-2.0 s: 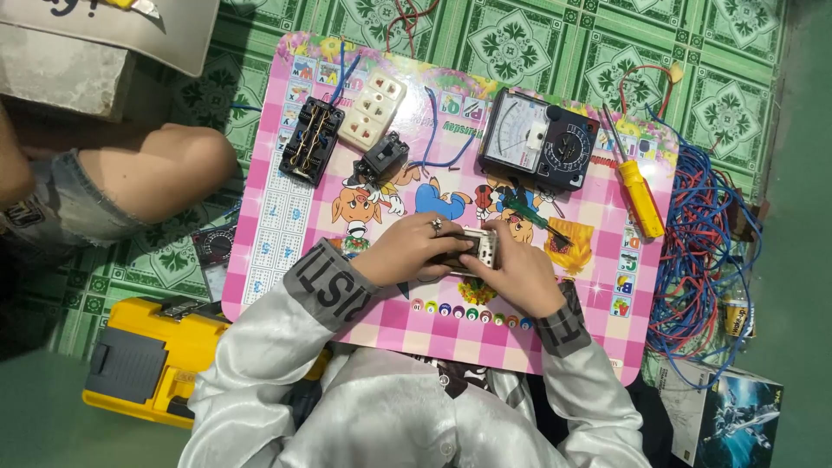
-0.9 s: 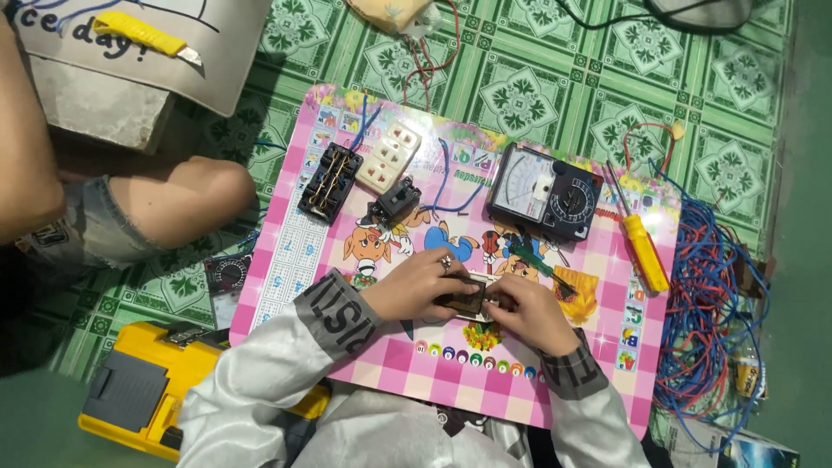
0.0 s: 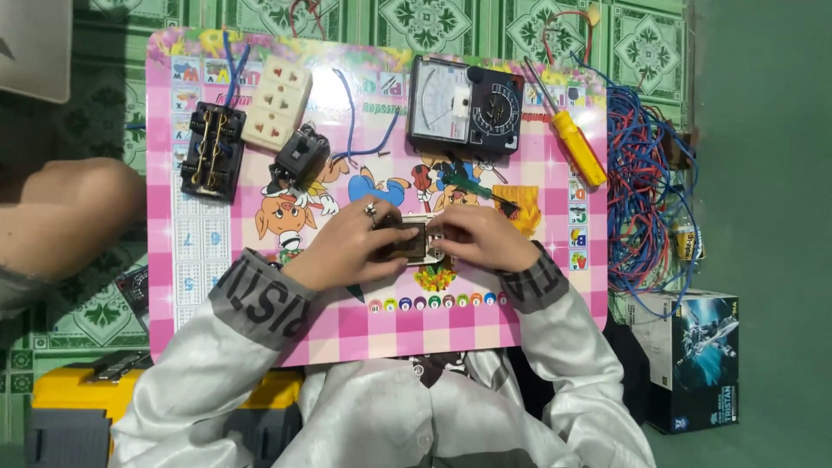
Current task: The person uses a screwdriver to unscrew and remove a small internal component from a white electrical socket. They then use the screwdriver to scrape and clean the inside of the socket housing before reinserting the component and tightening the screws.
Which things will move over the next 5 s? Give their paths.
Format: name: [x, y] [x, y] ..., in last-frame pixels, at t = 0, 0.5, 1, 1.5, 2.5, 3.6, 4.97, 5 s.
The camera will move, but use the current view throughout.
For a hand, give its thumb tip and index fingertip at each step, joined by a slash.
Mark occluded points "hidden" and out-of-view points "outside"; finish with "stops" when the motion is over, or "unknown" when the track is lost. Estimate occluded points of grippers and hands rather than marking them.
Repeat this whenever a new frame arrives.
left hand: [407, 260]/[408, 237] [403, 253]/[411, 230] [401, 251]/[410, 226] [400, 250]/[409, 225] [400, 252]/[408, 226] [402, 261]/[402, 207] [402, 260]/[397, 219] [402, 260]/[397, 220]
right hand: [433, 241]/[430, 230] [503, 180]/[500, 179] [438, 233]/[437, 224] [440, 228]/[440, 222] [451, 202]/[452, 202] [425, 232]/[425, 236] stops

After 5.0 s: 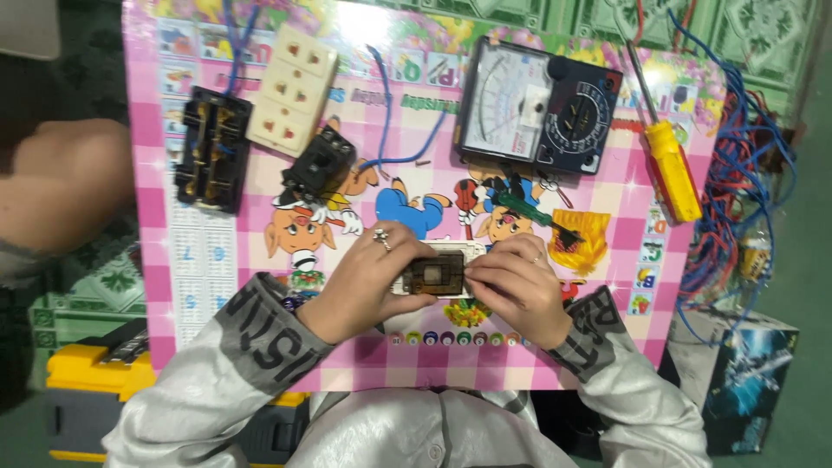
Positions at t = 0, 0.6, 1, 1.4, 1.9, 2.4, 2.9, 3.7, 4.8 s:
green-handled screwdriver: [530, 212] [530, 212] [530, 212] [530, 212] [567, 238] [538, 296] [528, 291] [501, 286] [502, 273]
right hand: [465, 274]/[465, 277] [470, 275]/[469, 273] [467, 277]/[469, 268] [476, 272]/[478, 265] [546, 238]/[558, 225] [525, 292]/[543, 293] [514, 287]/[531, 287] [483, 284]/[494, 285] [484, 289]/[487, 249]

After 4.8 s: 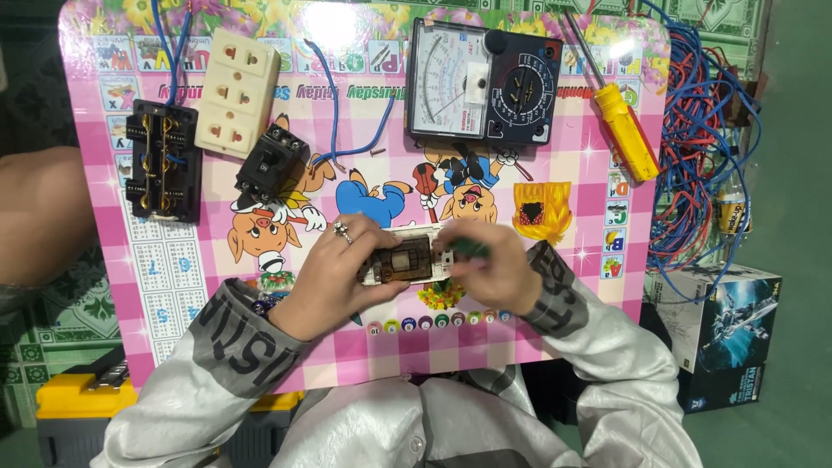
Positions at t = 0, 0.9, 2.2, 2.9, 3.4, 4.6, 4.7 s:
green-handled screwdriver: [465, 248] [495, 259] [460, 276] [464, 269] [467, 277] [453, 270] [457, 271]
left hand: [404, 280]/[394, 247] [402, 279]/[393, 248] [403, 277]/[394, 244] [407, 269]/[385, 217] [407, 274]/[390, 225] [403, 282]/[393, 242] [404, 283]/[392, 242]
right hand: [449, 266]/[448, 226] [489, 260]/[479, 258] [437, 295]/[448, 264] [483, 313]/[477, 291] [486, 298]/[480, 294] [455, 286]/[457, 280] [452, 286]/[458, 278]

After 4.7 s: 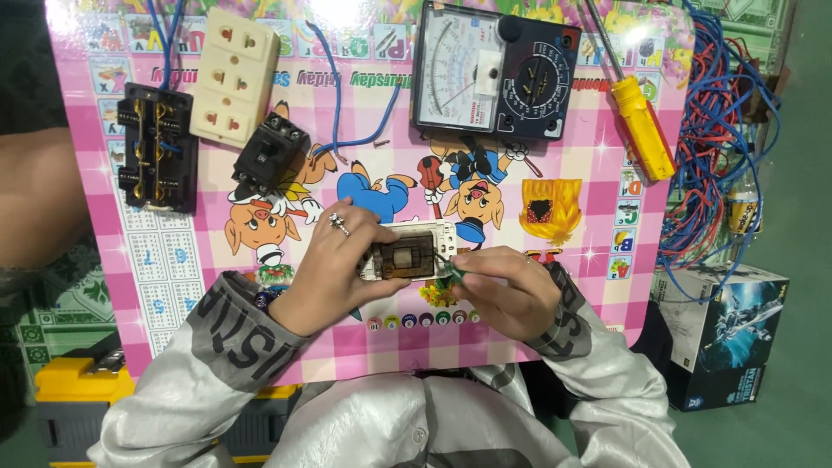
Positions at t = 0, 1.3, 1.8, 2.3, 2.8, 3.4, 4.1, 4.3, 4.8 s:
green-handled screwdriver: [459, 274] [468, 274] [492, 256] [481, 266] [456, 285] [463, 281] [466, 239] stops
right hand: [454, 288]/[460, 283] [458, 283]/[474, 267] [503, 268]/[515, 252] [486, 278]/[491, 266] [454, 289]/[454, 280] [446, 290]/[458, 275] [446, 279]/[440, 209] stops

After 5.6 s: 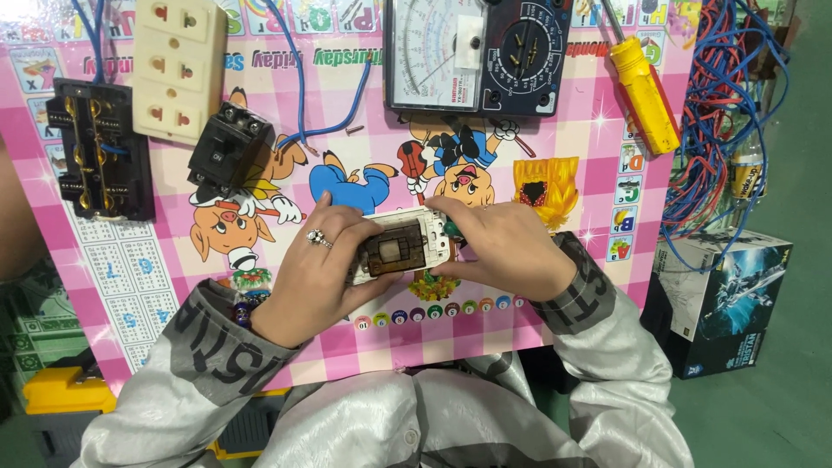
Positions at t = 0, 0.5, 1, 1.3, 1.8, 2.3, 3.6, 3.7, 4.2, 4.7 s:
white socket with dark brown back: [399, 244] [393, 247] [390, 241] [388, 232] [368, 243] stops
green-handled screwdriver: [452, 230] [443, 239] [437, 241] [441, 261] [443, 266] [416, 241] [436, 202] stops
left hand: [398, 273]/[380, 228] [391, 292]/[375, 211] [361, 267]/[359, 199] [349, 227]/[342, 185] [358, 270]/[373, 216] [372, 280]/[370, 216] [370, 266]/[373, 218] stops
right hand: [440, 266]/[429, 200] [429, 275]/[413, 208] [432, 280]/[425, 216] [440, 295]/[428, 253] [429, 272]/[437, 269] [394, 264]/[406, 220] [569, 68]/[571, 59] [551, 64]/[552, 50] [543, 56]/[541, 50] [540, 59]/[544, 52]

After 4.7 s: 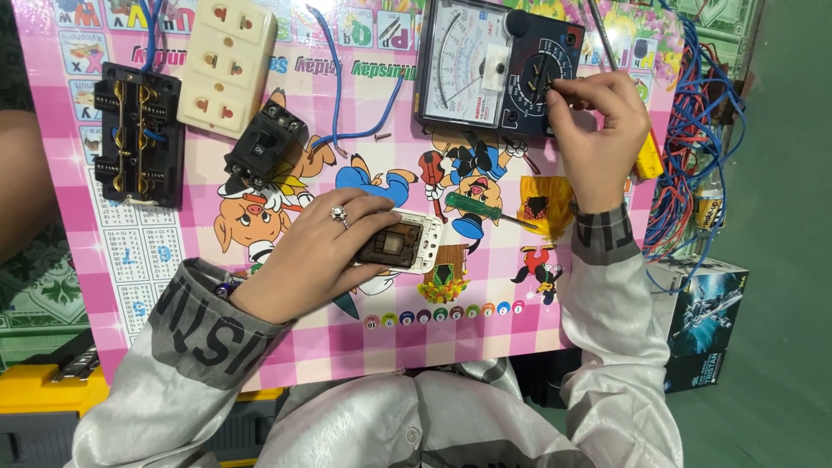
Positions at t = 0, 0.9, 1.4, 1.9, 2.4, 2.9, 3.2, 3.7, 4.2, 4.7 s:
green-handled screwdriver: [484, 209] [484, 209] [484, 209] [484, 209] [484, 209] [474, 190] [525, 204] [483, 240] [480, 241] [482, 254]
right hand: [553, 89]/[557, 83] [451, 234]/[437, 227] [438, 230]/[439, 226] [420, 229]/[423, 227] [425, 233]/[430, 225] [461, 198]/[480, 168] [534, 209]/[555, 195] [501, 249]/[519, 236] [499, 254]/[517, 240] [501, 260]/[516, 254]

